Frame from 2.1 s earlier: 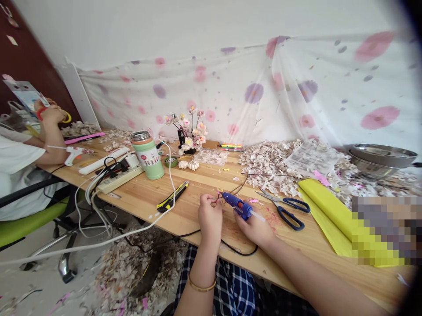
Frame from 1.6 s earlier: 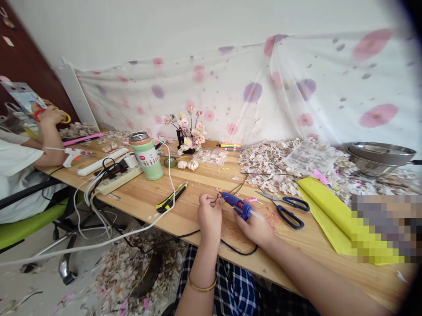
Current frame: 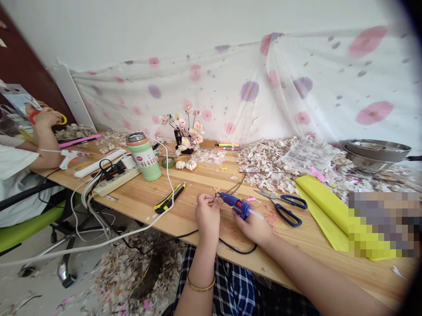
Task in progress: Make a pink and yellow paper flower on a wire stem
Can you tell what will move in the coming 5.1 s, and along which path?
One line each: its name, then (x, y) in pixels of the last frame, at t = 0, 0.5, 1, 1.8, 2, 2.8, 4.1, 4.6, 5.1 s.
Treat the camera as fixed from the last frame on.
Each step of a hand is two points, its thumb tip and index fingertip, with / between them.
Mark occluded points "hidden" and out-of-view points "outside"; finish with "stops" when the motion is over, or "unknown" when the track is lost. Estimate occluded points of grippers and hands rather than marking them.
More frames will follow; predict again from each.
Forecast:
blue hot glue gun: (236, 205) (236, 204) (236, 204) (236, 204) (236, 203) hidden (206, 176) stops
brown wire stem with yellow and pink flower tip: (214, 201) (213, 200) (214, 201) (214, 200) (214, 200) (196, 197) (266, 180) (307, 150) (316, 149)
pink fringed paper strip: (251, 199) (251, 199) (251, 199) (251, 199) (251, 199) (251, 199) hidden outside (410, 115)
left hand: (216, 198)/(211, 199) (216, 197)/(210, 198) (216, 197)/(211, 199) (217, 197)/(211, 199) (217, 196)/(210, 198) (200, 196)/(188, 200) (295, 156)/(281, 149) (341, 127)/(318, 124) (348, 130)/(323, 123)

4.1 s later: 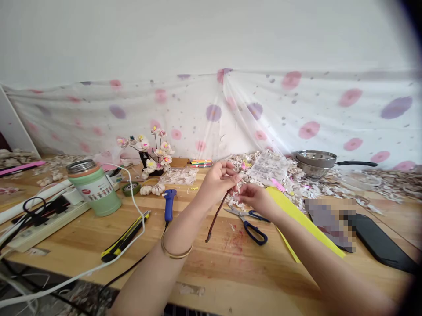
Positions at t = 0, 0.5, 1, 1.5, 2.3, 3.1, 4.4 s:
brown wire stem with yellow and pink flower tip: (222, 204) (242, 176) (250, 174) (255, 180) (244, 175) (244, 177) (256, 177)
pink fringed paper strip: hidden (319, 145) (294, 153) (283, 150) (264, 156) (261, 160) (274, 154)
left hand: (244, 177)/(233, 170) (263, 155)/(249, 151) (269, 157)/(254, 150) (269, 146)/(246, 143) (267, 147)/(244, 144) (263, 153)/(244, 145) (274, 152)/(251, 147)
right hand: (235, 196)/(240, 197) (316, 150)/(332, 138) (296, 157)/(312, 139) (288, 154)/(289, 149) (275, 159)/(269, 160) (272, 160)/(264, 165) (272, 153)/(275, 158)

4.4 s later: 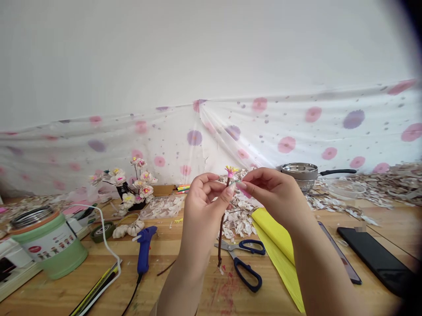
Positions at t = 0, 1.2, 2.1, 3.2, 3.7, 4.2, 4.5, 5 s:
brown wire stem with yellow and pink flower tip: (223, 215) (230, 218) (218, 206) (223, 217) (207, 215) (196, 214) stops
pink fringed paper strip: (238, 185) (235, 178) (226, 179) (274, 180) (290, 174) (265, 246) (244, 202) (240, 193)
left hand: (236, 184)/(217, 178) (238, 183)/(228, 182) (222, 177)/(211, 179) (246, 198)/(232, 200) (228, 202)/(231, 198) (221, 207)/(237, 195) (218, 205)/(236, 193) (216, 196)/(223, 197)
right hand: (236, 184)/(243, 187) (238, 177)/(241, 179) (222, 188)/(227, 179) (285, 185)/(283, 187) (304, 176)/(304, 180) (256, 249)/(249, 246) (247, 211)/(246, 211) (242, 204)/(248, 208)

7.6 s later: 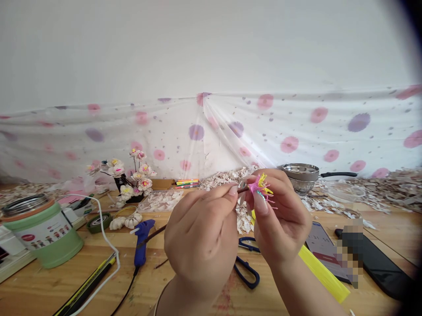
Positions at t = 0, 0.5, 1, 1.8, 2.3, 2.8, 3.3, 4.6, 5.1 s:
brown wire stem with yellow and pink flower tip: (208, 207) (206, 206) (205, 207) (212, 203) (212, 203) (214, 201) (219, 200) (223, 198) (228, 200)
pink fringed paper strip: (255, 188) (252, 190) (246, 184) (245, 184) (245, 182) (246, 184) (248, 182) (251, 185) (254, 184)
left hand: (227, 194)/(242, 199) (221, 190)/(236, 193) (229, 191)/(231, 189) (228, 189)/(229, 186) (229, 189)/(230, 186) (232, 187)/(229, 186) (239, 193)/(236, 189) (243, 191)/(235, 190) (246, 190)/(239, 190)
right hand: (254, 196)/(249, 182) (242, 199)/(243, 208) (248, 196)/(245, 198) (246, 198)/(243, 199) (247, 193)/(245, 194) (247, 198)/(243, 198) (248, 194)/(245, 194) (261, 202)/(256, 198) (260, 196)/(257, 202)

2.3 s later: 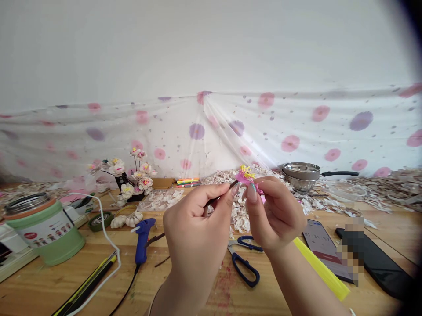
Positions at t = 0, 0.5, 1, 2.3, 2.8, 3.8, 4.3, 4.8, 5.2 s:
brown wire stem with yellow and pink flower tip: (212, 202) (214, 200) (219, 198) (223, 196) (228, 198) (251, 210) (254, 212) (254, 215) (254, 218)
pink fringed paper strip: (245, 181) (246, 183) (248, 181) (251, 184) (254, 183) (267, 192) (270, 193) stops
left hand: (229, 188)/(230, 185) (232, 186)/(229, 185) (239, 191)/(236, 188) (243, 190)/(235, 189) (246, 189)/(239, 189) (269, 200)/(261, 208) (270, 201)/(269, 210) (268, 200)/(265, 219) (269, 201)/(264, 221)
right hand: (247, 192)/(245, 193) (248, 196)/(243, 197) (248, 192)/(245, 192) (261, 201)/(256, 197) (260, 194)/(257, 200) (268, 198)/(262, 206) (272, 201)/(267, 218) (264, 204)/(264, 223) (264, 196)/(273, 224)

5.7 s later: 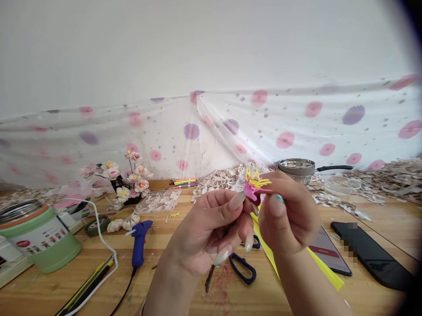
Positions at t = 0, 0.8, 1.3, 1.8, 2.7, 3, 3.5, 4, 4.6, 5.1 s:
brown wire stem with yellow and pink flower tip: (233, 223) (238, 214) (231, 205) (226, 203) (229, 203) (231, 205) (233, 211) (233, 219) (228, 219) (238, 206)
pink fringed paper strip: (251, 192) (255, 190) (245, 178) (241, 177) (242, 175) (244, 176) (249, 179) (252, 192) (244, 190) (250, 183)
left hand: (251, 196)/(246, 230) (250, 192)/(249, 214) (243, 182)/(244, 195) (239, 184)/(237, 186) (238, 183)/(237, 187) (242, 182)/(233, 195) (251, 186)/(242, 204) (251, 201)/(236, 215) (245, 198)/(231, 214) (246, 187)/(233, 199)
right hand: (261, 200)/(246, 192) (254, 195)/(257, 196) (254, 195)/(249, 191) (239, 191)/(238, 197) (244, 185)/(246, 192) (244, 184)/(245, 189) (245, 184)/(246, 189) (247, 195)/(246, 197) (254, 191)/(246, 183) (235, 191)/(234, 176)

